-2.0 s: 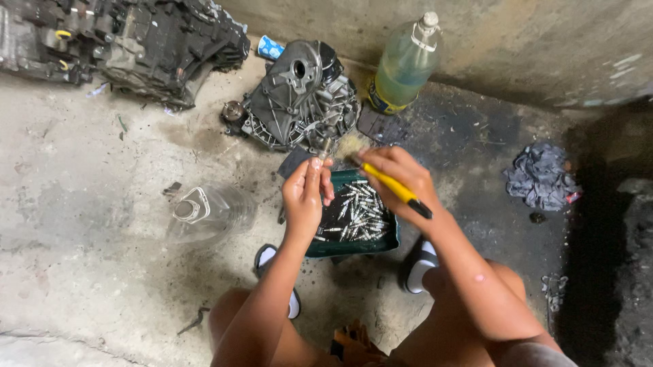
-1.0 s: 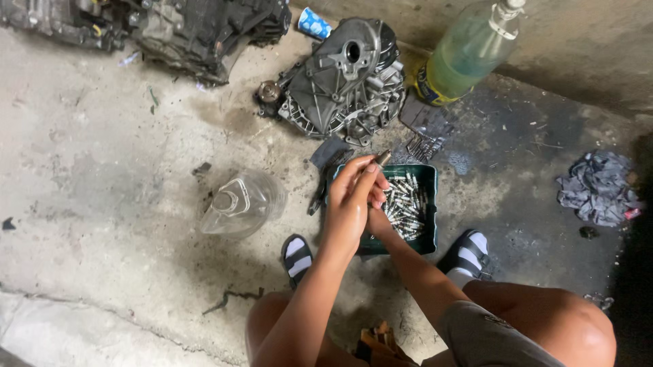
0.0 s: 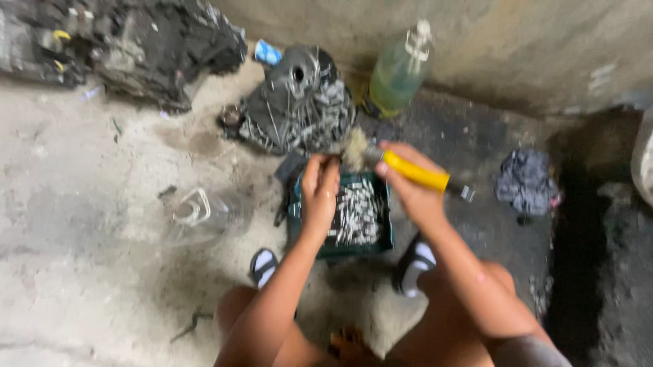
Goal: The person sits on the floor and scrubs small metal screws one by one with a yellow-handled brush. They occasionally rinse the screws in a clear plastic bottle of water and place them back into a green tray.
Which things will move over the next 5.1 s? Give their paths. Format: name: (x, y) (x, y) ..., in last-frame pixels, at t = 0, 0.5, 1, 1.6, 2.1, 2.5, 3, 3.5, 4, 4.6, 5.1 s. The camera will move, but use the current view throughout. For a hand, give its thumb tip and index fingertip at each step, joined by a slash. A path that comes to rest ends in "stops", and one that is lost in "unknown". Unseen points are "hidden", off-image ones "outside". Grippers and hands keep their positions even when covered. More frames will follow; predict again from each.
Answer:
yellow-handled brush: (401, 166) (376, 196) (382, 179) (371, 193) (388, 178) (386, 188) (379, 204) (385, 177) (377, 193) (409, 167) (373, 194)
metal spark plug: (331, 163) (324, 171) (321, 165) (319, 171) (328, 164) (327, 166) (323, 176) (327, 167) (326, 173) (328, 164) (323, 170)
left hand: (336, 163)/(339, 164) (330, 171)/(327, 162) (318, 165)/(318, 165) (315, 162)/(321, 163) (321, 156)/(336, 158) (320, 159)/(331, 163) (319, 165)/(326, 160) (319, 160)/(322, 164) (323, 161)/(327, 163) (324, 164)/(331, 163) (320, 165)/(323, 164)
right hand: (379, 171)/(382, 154) (364, 180)/(362, 166) (363, 175)/(361, 159) (356, 187)/(351, 171) (372, 172)/(370, 155) (367, 180)/(365, 164) (365, 186)/(361, 173) (369, 173)/(369, 160) (365, 182)/(362, 166) (388, 163)/(393, 145) (360, 185)/(356, 170)

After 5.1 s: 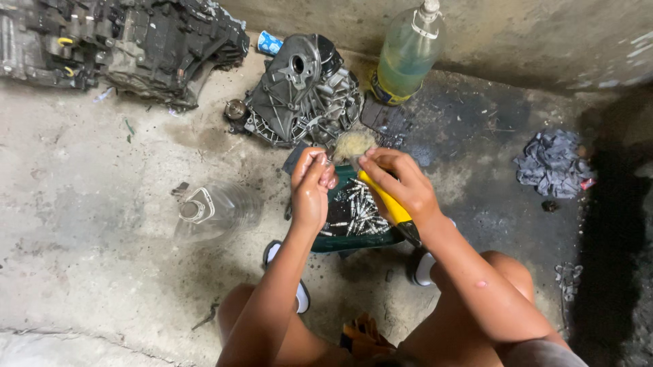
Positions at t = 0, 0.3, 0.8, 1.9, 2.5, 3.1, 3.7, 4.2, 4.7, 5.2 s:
yellow-handled brush: (375, 190) (379, 179) (375, 201) hidden (370, 182) (416, 140) (399, 178) (378, 192) (372, 200) (370, 198)
metal spark plug: (326, 165) (318, 168) hidden (357, 163) (340, 148) (351, 164) (329, 161) (326, 164) stops
left hand: (322, 160)/(326, 158) (310, 162)/(316, 165) (321, 156)/(328, 162) (352, 166)/(355, 169) (329, 148)/(340, 144) (352, 165)/(355, 164) (323, 160)/(331, 158) (325, 159)/(335, 156) (319, 163)/(331, 158) (317, 160)/(336, 171)
right hand: (362, 181)/(357, 165) (370, 176)/(362, 159) (367, 180)/(360, 167) (328, 196)/(335, 180) (345, 180)/(343, 171) (399, 149)/(396, 129) (374, 170)/(373, 158) (365, 181)/(357, 169) (356, 190)/(347, 179) (358, 186)/(346, 176)

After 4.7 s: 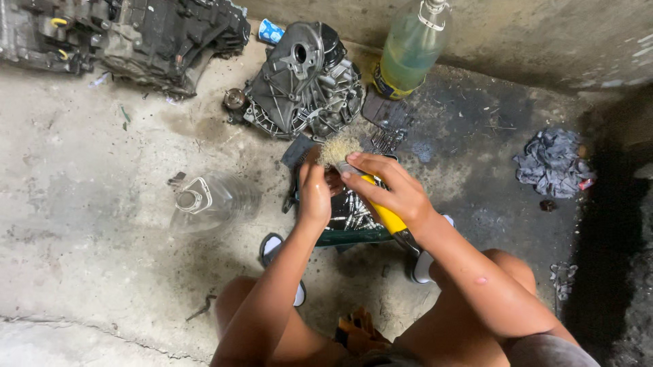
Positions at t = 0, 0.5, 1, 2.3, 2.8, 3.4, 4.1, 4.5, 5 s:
yellow-handled brush: (373, 194) (371, 191) (383, 176) (397, 163) (401, 166) (403, 166) hidden hidden (393, 159)
metal spark plug: (326, 157) (326, 158) (325, 159) (319, 163) (325, 149) (330, 155) (336, 148) (329, 137) (329, 122)
left hand: (319, 155)/(332, 151) (317, 152)/(337, 164) (320, 148)/(323, 173) (310, 146)/(322, 173) (326, 150)/(335, 146) (346, 158)/(336, 145) (332, 159)/(333, 132) (324, 148)/(330, 136) (327, 130)/(332, 120)
right hand: (357, 183)/(348, 171) (359, 179)/(347, 168) (367, 172)/(358, 156) (383, 159)/(377, 139) (383, 156)/(381, 140) (384, 158)/(383, 141) (332, 197)/(335, 197) (324, 204)/(321, 198) (375, 161)/(368, 152)

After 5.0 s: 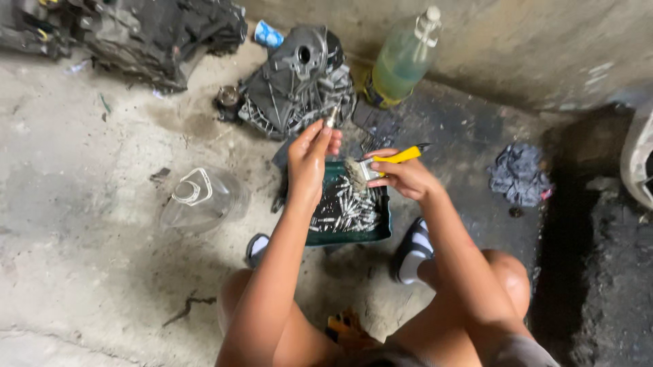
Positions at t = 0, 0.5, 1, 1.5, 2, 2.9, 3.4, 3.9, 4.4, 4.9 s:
yellow-handled brush: (388, 161) (389, 174) (404, 171) (402, 166) (390, 184) (387, 190) (387, 187) (409, 180) (394, 162) (395, 168)
metal spark plug: (330, 122) (331, 145) (333, 146) (335, 148) (331, 165) (334, 166) (334, 167) (345, 161) (349, 147) (351, 158)
left hand: (328, 130)/(331, 120) (326, 146)/(331, 137) (328, 144)/(333, 161) (325, 150)/(338, 167) (321, 144)/(324, 177) (326, 147)/(320, 180) (328, 147)/(323, 180) (343, 150)/(344, 164) (345, 149)/(352, 147) (340, 154)/(358, 151)
right hand: (371, 162)/(363, 153) (371, 165)/(371, 149) (380, 160)/(385, 146) (384, 162)/(387, 146) (378, 172)/(378, 154) (378, 176)/(375, 156) (372, 172)/(374, 157) (384, 170)/(391, 153) (377, 162)/(380, 152) (310, 209)/(310, 204)

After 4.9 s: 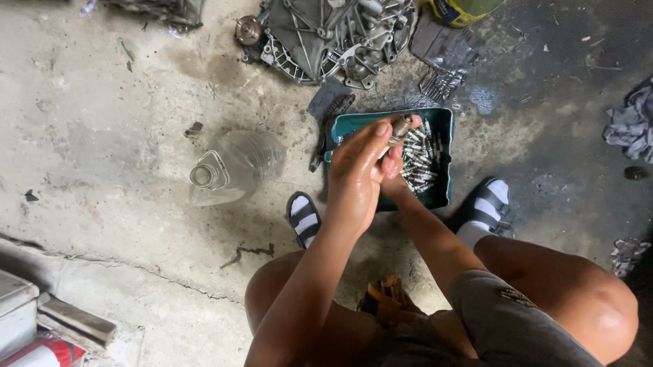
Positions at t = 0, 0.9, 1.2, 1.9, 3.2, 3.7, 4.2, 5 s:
yellow-handled brush: (459, 141) (458, 172) (444, 160) (431, 183) (452, 168) (431, 187) (487, 136) (452, 193)
metal spark plug: (396, 134) (386, 123) (378, 106) hidden (363, 120) (366, 130) (367, 129) (377, 130)
left hand: (380, 130)/(406, 120) (390, 122)/(402, 107) (372, 113)/(382, 96) (374, 122)/(379, 93) (356, 103)/(372, 122) (363, 115)/(363, 142) (361, 109)/(362, 149) (376, 121)/(386, 111)
right hand: (352, 163)/(353, 156) (439, 163)/(444, 140) (429, 147)/(432, 123) (422, 163)/(423, 145) (432, 158)/(436, 134) (425, 168)/(422, 144) (450, 131)/(454, 103) (425, 170)/(432, 151)

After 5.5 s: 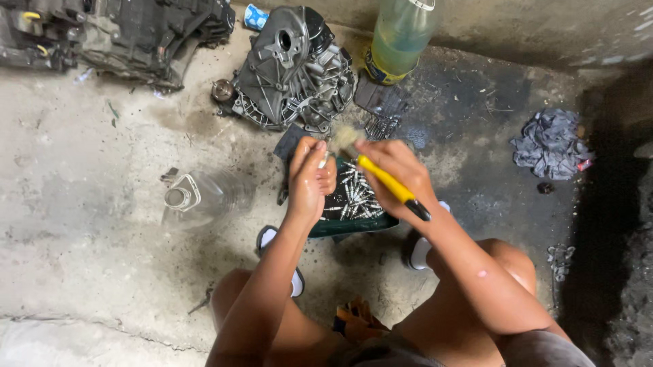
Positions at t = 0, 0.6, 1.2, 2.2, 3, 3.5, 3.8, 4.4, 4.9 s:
yellow-handled brush: (379, 173) (369, 179) (393, 163) (383, 183) (375, 179) (376, 173) (375, 182) (375, 154) hidden
metal spark plug: (324, 157) (324, 158) (324, 149) (322, 146) (321, 151) (321, 154) (324, 156) (324, 157) (312, 151)
left hand: (322, 143)/(323, 151) (315, 139)/(325, 154) (314, 139)/(324, 140) (325, 146)/(329, 136) (314, 138)/(327, 145) (313, 136)/(325, 163) (315, 139)/(325, 164) (312, 132)/(322, 169) (313, 142)/(322, 136)
right hand: (360, 166)/(359, 143) (359, 169)/(354, 147) (373, 157)/(374, 134) (364, 170)/(360, 149) (357, 174)/(354, 151) (362, 163)/(357, 144) (362, 172)/(357, 155) (363, 155)/(362, 138) (328, 186)/(334, 181)

